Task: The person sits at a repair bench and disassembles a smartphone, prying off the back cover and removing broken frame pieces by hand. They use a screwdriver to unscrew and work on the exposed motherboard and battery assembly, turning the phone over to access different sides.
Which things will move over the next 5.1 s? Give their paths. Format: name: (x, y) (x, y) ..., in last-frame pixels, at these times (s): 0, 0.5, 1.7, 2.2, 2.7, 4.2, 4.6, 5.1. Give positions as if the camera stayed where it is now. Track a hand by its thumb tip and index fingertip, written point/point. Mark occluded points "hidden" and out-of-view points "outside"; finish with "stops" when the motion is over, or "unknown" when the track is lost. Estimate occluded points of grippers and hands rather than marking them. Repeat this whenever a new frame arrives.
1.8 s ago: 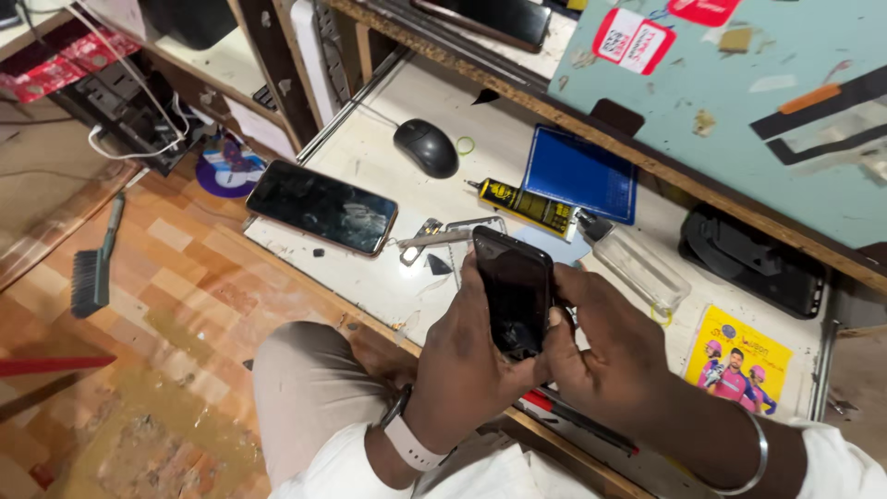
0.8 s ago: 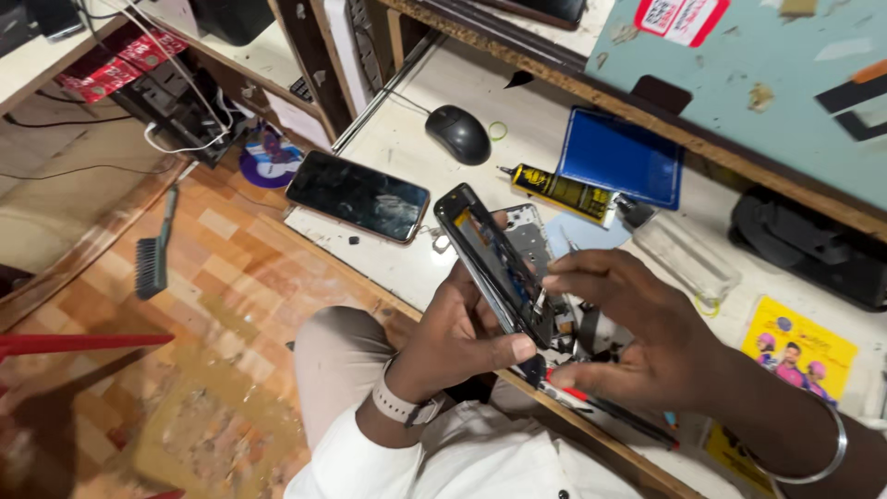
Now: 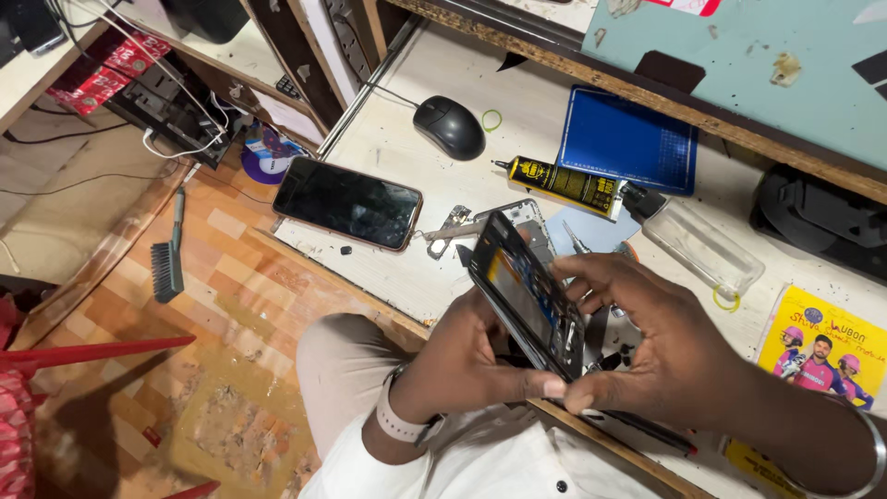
smartphone body with blue motherboard: (521, 302) (546, 358) (477, 274) (538, 293) (603, 233) (531, 175) (561, 91) (607, 29)
black phone back cover frame: (532, 294) (576, 350) (594, 217) stops
silver phone battery: hidden hidden (465, 264) (536, 282) (625, 230) (549, 174) (581, 89) (627, 26)
left hand: (557, 388)/(550, 280) (571, 458)/(577, 350) (390, 269)/(505, 248) (422, 234)/(557, 269) (472, 173)/(565, 165) (425, 74)/(567, 93) (434, 7)/(596, 3) outside
right hand: (564, 406)/(559, 261) (569, 427)/(562, 279) (606, 312)/(630, 218) (628, 272)/(605, 213) (651, 320)/(634, 245) (549, 323)/(600, 210) (591, 262)/(641, 144) (590, 167)/(661, 33)

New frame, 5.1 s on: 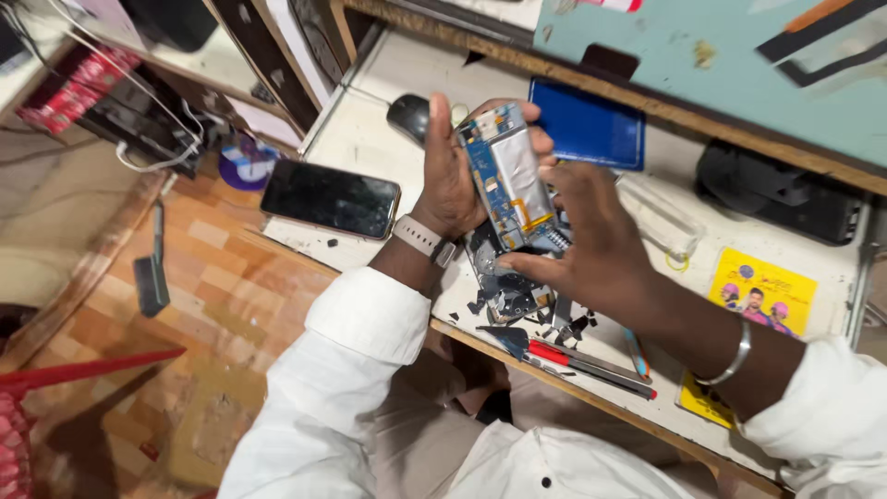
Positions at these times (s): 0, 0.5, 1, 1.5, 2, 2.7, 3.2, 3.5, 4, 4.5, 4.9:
smartphone body with blue motherboard: (506, 176) (489, 237) (482, 246) (483, 250) (488, 247) (499, 252) (494, 249) (497, 249) (498, 239) (495, 246) (494, 248)
silver phone battery: (520, 175) (498, 231) (492, 240) (494, 244) (496, 241) (512, 245) (504, 243) (504, 243) (506, 236) (503, 241) (501, 242)
left hand: (425, 101)/(527, 117) (429, 195)/(500, 174) (417, 190)/(490, 189) (414, 192)/(490, 192) (429, 200)/(493, 196) (511, 267)/(519, 220) (460, 227)/(512, 212) (464, 223)/(510, 208) (477, 217)/(513, 200) (463, 223)/(509, 208) (460, 224)/(506, 213)
right hand: (502, 276)/(540, 188) (494, 298)/(515, 239) (495, 307)/(517, 246) (495, 311)/(508, 260) (502, 308)/(511, 264) (525, 284)/(529, 269) (513, 279)/(519, 267) (510, 278)/(515, 263) (514, 270)/(517, 257) (520, 267)/(522, 255) (511, 276)/(517, 263)

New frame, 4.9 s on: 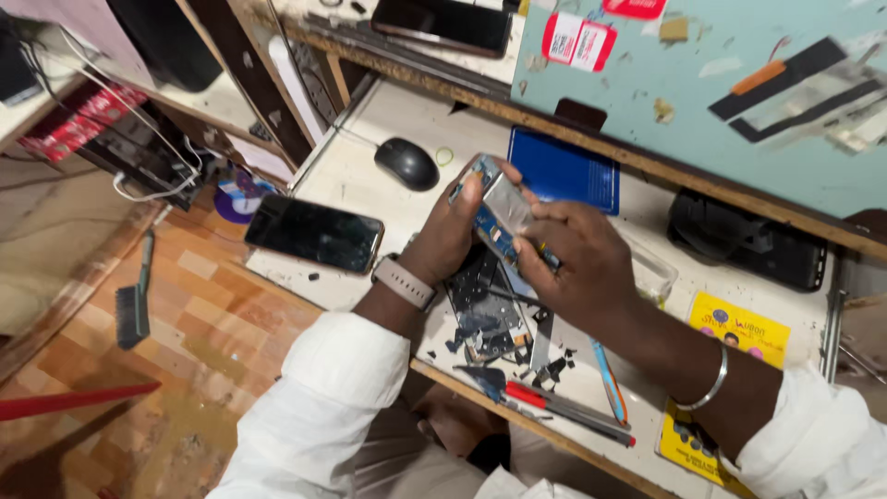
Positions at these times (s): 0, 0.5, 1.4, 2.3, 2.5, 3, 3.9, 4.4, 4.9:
smartphone body with blue motherboard: (502, 213) (501, 214) (534, 215) (552, 217) (557, 206) (560, 211) (555, 215) (540, 202) (539, 201)
silver phone battery: (510, 207) (510, 212) (549, 215) (566, 214) (570, 206) (575, 212) (569, 215) (553, 200) (554, 201)
left hand: (468, 177)/(514, 180) (463, 191)/(514, 185) (463, 127)/(573, 177) (499, 139)/(584, 179) (519, 175)/(582, 178) (558, 207)/(580, 184) (536, 186)/(579, 189) (473, 139)/(562, 161) (465, 134)/(563, 164)
right hand: (520, 247)/(527, 232) (522, 255)/(528, 242) (558, 272)/(566, 242) (564, 270)/(570, 249) (566, 268)/(571, 247) (563, 267)/(570, 262) (576, 262)/(581, 254) (563, 277)/(567, 230) (591, 263)/(583, 211)

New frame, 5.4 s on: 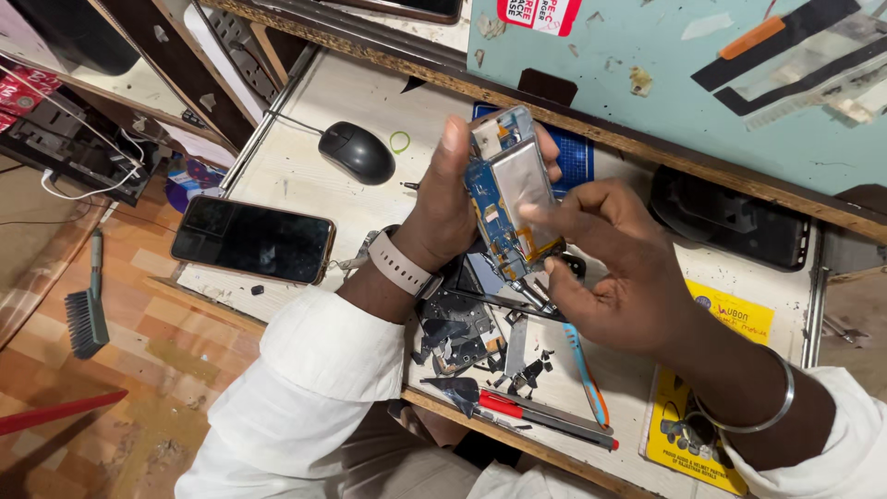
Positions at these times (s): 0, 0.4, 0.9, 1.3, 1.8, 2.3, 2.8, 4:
smartphone body with blue motherboard: (513, 193) (511, 192) (536, 209) (521, 184) (491, 181) (490, 183) (483, 175) (516, 225)
silver phone battery: (528, 193) (525, 192) (542, 219) (555, 239) (567, 216) (580, 216) (517, 309) (533, 231)
left hand: (440, 118)/(541, 145) (434, 113)/(538, 146) (552, 263)/(554, 188) (516, 218)/(544, 171) (423, 107)/(522, 134) (407, 95)/(525, 144) (387, 83)/(515, 127) (497, 120)/(553, 173)
right hand: (557, 271)/(532, 217) (530, 289)/(550, 273) (541, 252)/(575, 185) (559, 254)/(587, 215) (595, 223)/(598, 200) (609, 223)/(613, 197) (537, 347)/(530, 330) (556, 230)/(578, 189)

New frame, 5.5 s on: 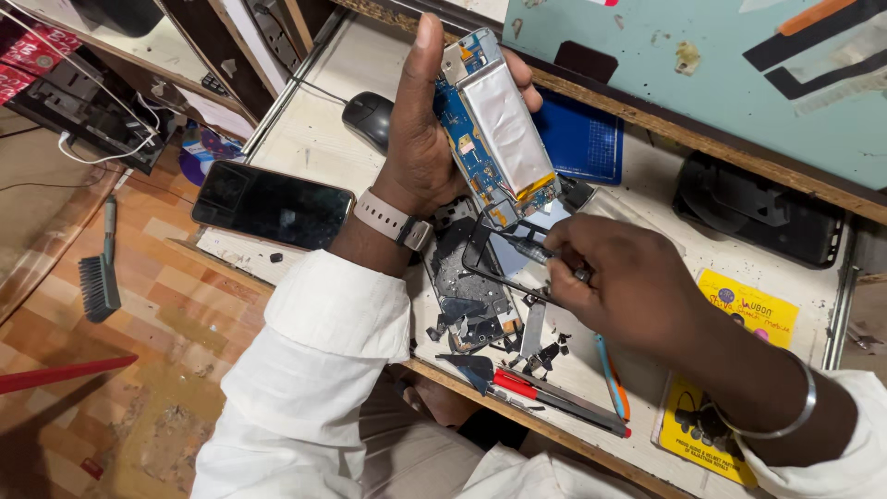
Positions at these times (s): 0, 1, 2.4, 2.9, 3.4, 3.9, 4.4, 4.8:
smartphone body with blue motherboard: (496, 129) (503, 187) (509, 230) (506, 230) (499, 221) (425, 326) (448, 381) (468, 363)
silver phone battery: (507, 132) (512, 201) (517, 242) (514, 239) (509, 232) (441, 334) (462, 385) (483, 359)
silver precision screwdriver: (547, 258) (642, 188) (618, 207) (612, 202) (613, 197) (582, 254) (551, 288) (583, 263)
left hand: (411, 29)/(519, 81) (479, 49)/(557, 164) (544, 118)/(572, 204) (534, 108)/(576, 194) (525, 98)/(571, 183) (380, 199)/(494, 240) (388, 266)/(500, 280) (385, 268)/(489, 294)
right hand: (552, 273)/(557, 246) (656, 200)/(677, 192) (609, 217)/(607, 175) (612, 224)/(613, 173) (635, 220)/(624, 200) (571, 275)/(565, 234) (541, 308)/(527, 267) (566, 273)/(584, 235)

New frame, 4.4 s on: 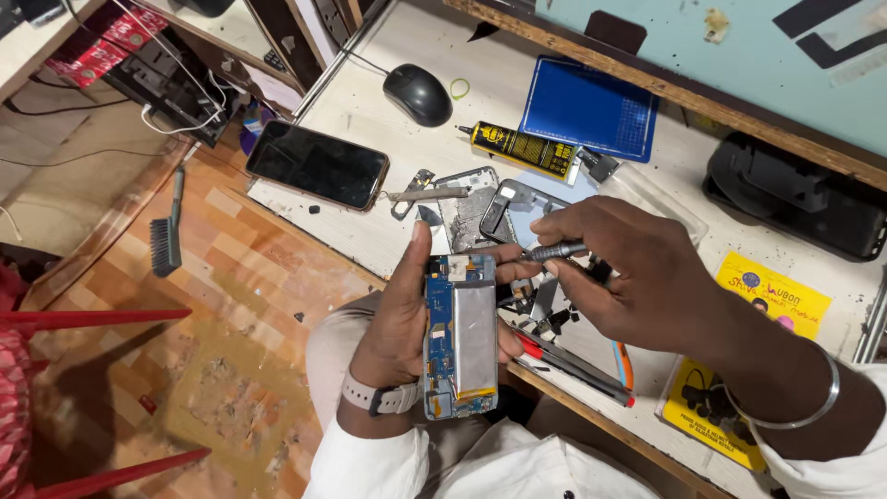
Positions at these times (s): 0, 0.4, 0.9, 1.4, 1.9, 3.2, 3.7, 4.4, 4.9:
smartphone body with blue motherboard: (462, 335) (481, 320) (499, 311) (478, 273) (460, 274) (499, 295) (505, 306) (506, 306) (501, 301)
silver phone battery: (474, 341) (496, 317) (512, 309) (488, 269) (474, 264) (512, 301) (517, 310) (516, 309) (512, 304)
silver precision screwdriver: (565, 249) (599, 224) (593, 257) (577, 262) (592, 212) (555, 268) (569, 272) stops
left hand: (415, 223)/(519, 245) (411, 226)/(507, 255) (407, 226)/(515, 245) (362, 248)/(453, 208) (478, 274)/(476, 218) (448, 243)/(526, 208) (471, 250)/(514, 202) (473, 253)/(524, 209) (456, 245)/(545, 275)
right hand: (556, 271)/(544, 228) (582, 235)/(603, 199) (587, 267)/(597, 238) (552, 278)/(538, 258) (580, 226)/(577, 207) (564, 283)/(570, 251) (570, 290)/(563, 251) (555, 291)/(562, 238) (578, 287)/(581, 260)

